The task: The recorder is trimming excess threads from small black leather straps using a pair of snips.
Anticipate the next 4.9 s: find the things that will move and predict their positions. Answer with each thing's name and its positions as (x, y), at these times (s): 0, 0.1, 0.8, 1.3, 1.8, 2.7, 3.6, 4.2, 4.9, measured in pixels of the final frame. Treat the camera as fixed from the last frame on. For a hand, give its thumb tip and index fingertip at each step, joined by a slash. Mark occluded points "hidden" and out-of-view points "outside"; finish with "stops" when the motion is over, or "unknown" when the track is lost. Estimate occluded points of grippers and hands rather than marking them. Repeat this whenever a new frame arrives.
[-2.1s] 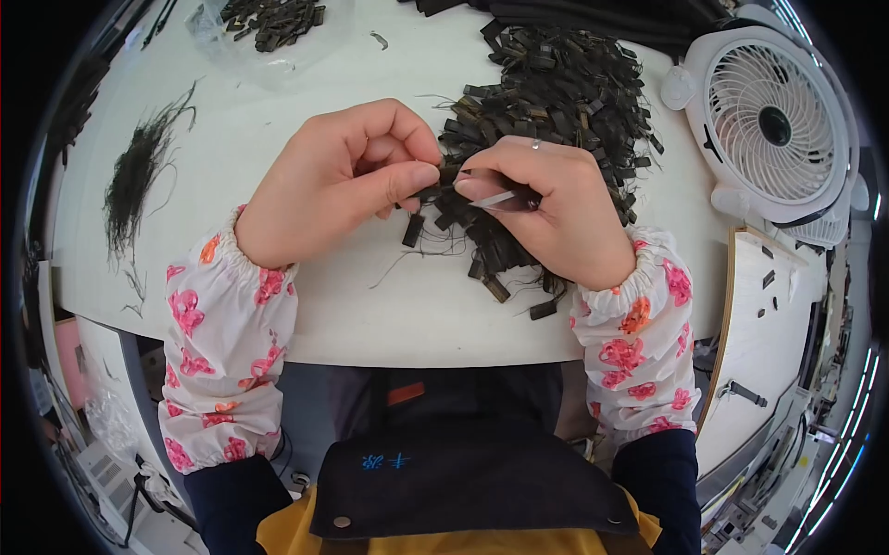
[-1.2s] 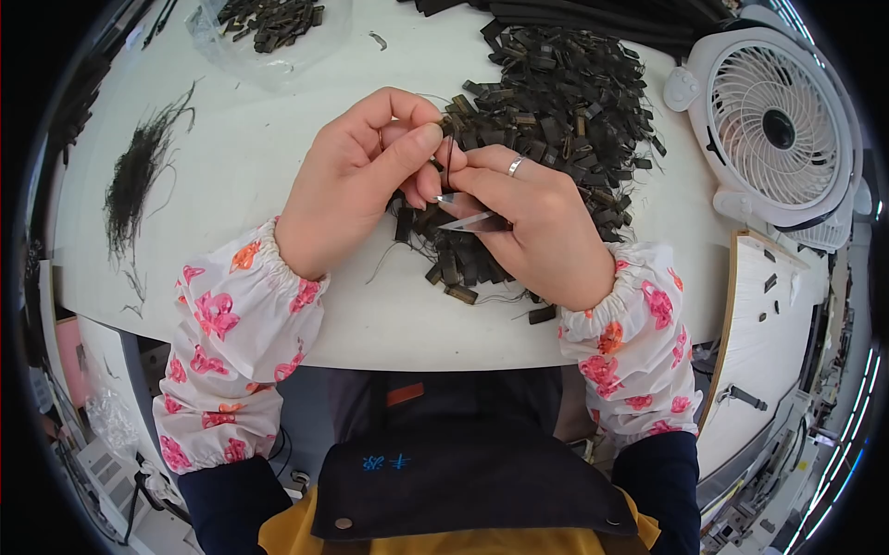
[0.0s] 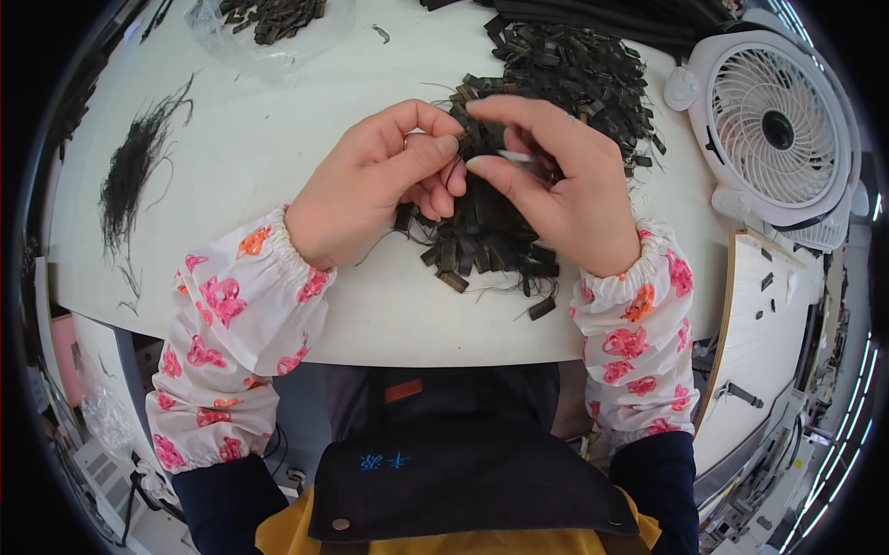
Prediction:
metal thread snips: (528, 160) (528, 175) (503, 133) (484, 131) (539, 117) (495, 203) (504, 197) (530, 167) (519, 169)
small black leather strap: (463, 142) (472, 155) (452, 114) (458, 128) hidden hidden hidden hidden hidden
small black leather strap: hidden hidden hidden hidden hidden (436, 188) (433, 150) (442, 116) (460, 148)
left hand: (446, 130)/(457, 140) (455, 141)/(465, 151) (435, 121)/(462, 116) (444, 130)/(468, 123) (308, 25)/(325, 13) (413, 190)/(426, 152) (408, 164)/(410, 155) (431, 123)/(431, 123) (434, 155)/(439, 144)
right hand: (496, 156)/(494, 115) (495, 163)/(486, 131) (489, 144)/(504, 105) (480, 140)/(494, 111) (512, 119)/(532, 95) (454, 208)/(450, 163) (486, 189)/(478, 175) (474, 179)/(501, 135) (481, 177)/(482, 154)

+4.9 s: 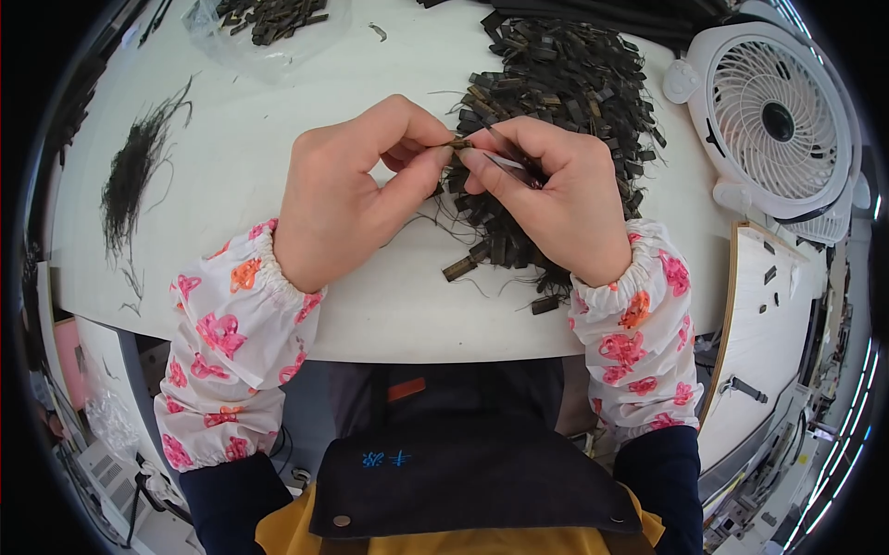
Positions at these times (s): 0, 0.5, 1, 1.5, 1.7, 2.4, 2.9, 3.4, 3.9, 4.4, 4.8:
metal thread snips: (517, 164) (523, 143) (504, 161) (496, 130) (492, 129) (489, 135) (522, 154) (487, 129) (552, 109) (523, 128) (527, 144)
small black leather strap: (457, 144) (463, 130) (441, 111) (435, 103) (435, 102) (449, 126) (465, 156) (451, 125) (378, 89) hidden hidden
small black leather strap: hidden hidden hidden hidden hidden hidden hidden hidden hidden (456, 150) (424, 142)
left hand: (431, 151)/(435, 141) (446, 135)/(451, 125) (428, 118)/(432, 117) (421, 109)/(426, 112) (422, 109)/(426, 113) (433, 125)/(436, 128) (458, 165)/(475, 163) (436, 128)/(455, 129) (354, 78)/(367, 65) (446, 159)/(456, 141) (400, 147)/(408, 131)
right hand: (479, 173)/(479, 150) (470, 154)/(474, 172) (457, 158)/(483, 132) (477, 136)/(495, 94) (474, 137)/(491, 94) (480, 150)/(484, 107) (469, 164)/(486, 134) (476, 138)/(489, 100) (515, 106)/(542, 77) (493, 129)/(523, 93) (488, 159)/(520, 138)

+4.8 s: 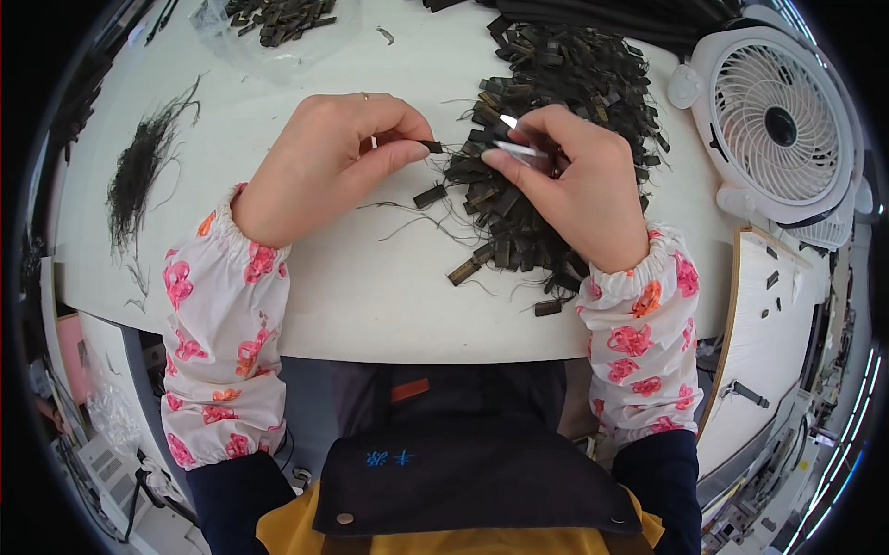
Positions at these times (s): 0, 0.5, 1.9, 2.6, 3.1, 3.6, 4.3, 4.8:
metal thread snips: (532, 148) (528, 184) (497, 129) (511, 132) (484, 127) (526, 126) (502, 180) (498, 198)
small black leather strap: (431, 146) (447, 182) (467, 139) (456, 122) (462, 133) hidden hidden hidden
small black leather strap: hidden hidden hidden hidden hidden hidden (451, 162) (451, 114)
left hand: (408, 150)/(415, 134) (430, 195)/(430, 178) (452, 143)/(454, 149) (443, 129)/(461, 130) (450, 133)/(465, 138) (357, 82)/(373, 62) (422, 168)/(420, 163) (425, 122)/(431, 113)
right hand: (493, 163)/(525, 142) (497, 177)/(495, 160) (492, 160)/(500, 118) (484, 146)/(507, 101) (496, 138)/(496, 102) (497, 141)/(521, 104) (473, 188)/(476, 160) (488, 183)/(482, 167)

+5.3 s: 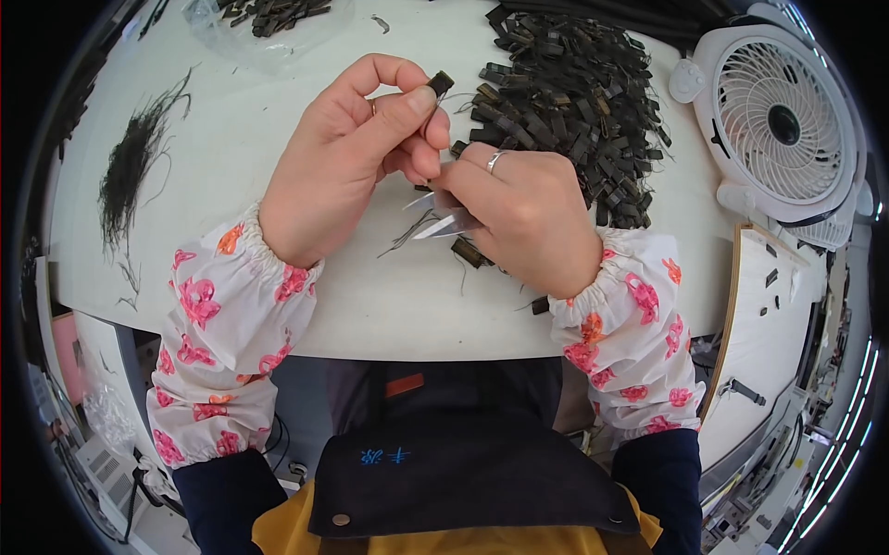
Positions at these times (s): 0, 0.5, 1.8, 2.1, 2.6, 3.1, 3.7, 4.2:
metal thread snips: (451, 219) (502, 116) (499, 181) (550, 156) (488, 124) (548, 96) (518, 139) (533, 168)
small black leather strap: (439, 85) (446, 93) (462, 171) (451, 128) (449, 107) (425, 117) hidden hidden
small black leather strap: (424, 186) (424, 186) (424, 186) (424, 186) (424, 186) (424, 186) (435, 186) (427, 140)
left hand: (422, 89)/(430, 89) (432, 97)/(435, 98) (458, 167)/(470, 172) (434, 134)/(458, 139) (429, 114)/(452, 115) (412, 108)/(424, 111) (427, 182)/(436, 164) (413, 155)/(409, 134)
right hand: (455, 193)/(469, 184) (486, 128)/(505, 86) (480, 176)/(487, 150) (494, 148)/(510, 114) (481, 136)/(498, 91) (522, 105)/(544, 74) (482, 155)/(514, 99) (491, 164)/(492, 146)

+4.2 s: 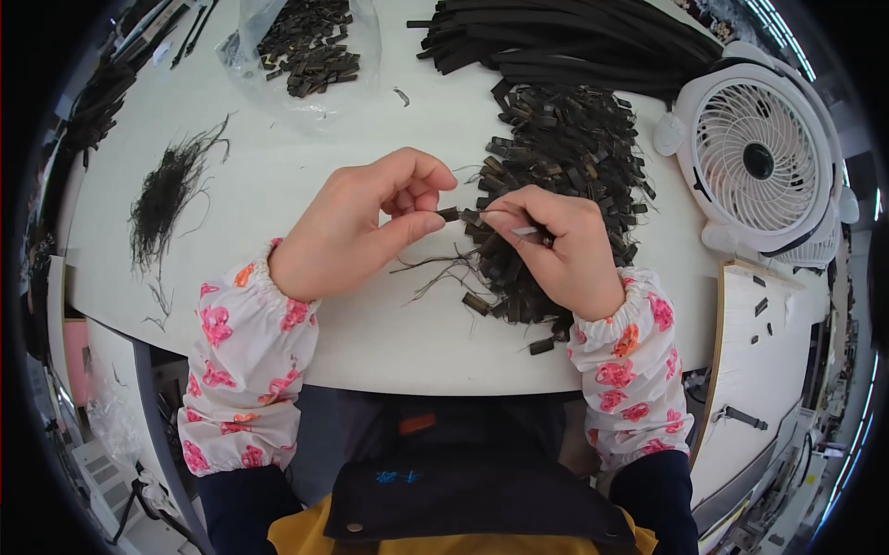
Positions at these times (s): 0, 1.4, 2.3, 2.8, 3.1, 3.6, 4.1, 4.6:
metal thread snips: (531, 232) (521, 243) (555, 220) (503, 201) (495, 198) (529, 235) (539, 200) (487, 196)
small black leather strap: (449, 214) (458, 181) (459, 183) (465, 185) (472, 187) (479, 223) (472, 198) (470, 189)
left hand: (435, 222)/(432, 204) (450, 195)/(453, 190) (450, 190)/(450, 190) (453, 192)/(454, 190) (456, 193)/(458, 195) (460, 210)/(466, 218) (461, 205)/(476, 214) (454, 192)/(469, 196)
right hand: (497, 229)/(498, 214) (487, 223)/(491, 203) (493, 224)/(526, 176) (495, 207)/(505, 169) (489, 208)/(499, 173) (498, 229)/(495, 198) (495, 206)/(522, 168) (492, 201)/(497, 168)

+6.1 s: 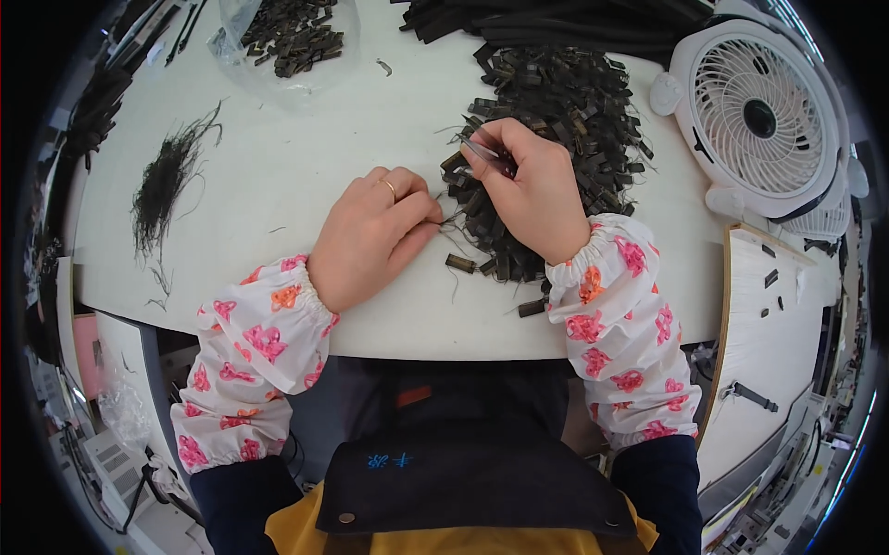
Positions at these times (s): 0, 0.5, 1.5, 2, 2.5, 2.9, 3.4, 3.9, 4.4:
metal thread snips: (493, 158) (505, 146) (549, 108) (476, 208) (511, 192) (478, 212) (476, 160) (501, 179) (510, 155)
small black leather strap: (461, 264) (461, 264) (461, 264) (443, 191) (425, 158) (425, 142) (437, 148) (455, 176) (457, 168)
long loose black thread: (446, 223) (367, 233) (299, 185) stops
left hand: (414, 216)/(422, 197) (289, 198)/(293, 157) (434, 226)/(435, 214) (420, 206)/(419, 192) (414, 174)/(417, 167) (417, 149)/(424, 155) (425, 155)/(429, 162) (442, 177)/(444, 185) (439, 177)/(459, 177)
right hand: (467, 150)/(479, 146) (482, 147)/(491, 139) (528, 108)/(509, 110) (454, 212)/(458, 190) (482, 193)/(479, 178) (467, 205)/(466, 176) (474, 175)/(485, 138) (470, 190)/(476, 153) (472, 176)/(489, 146)

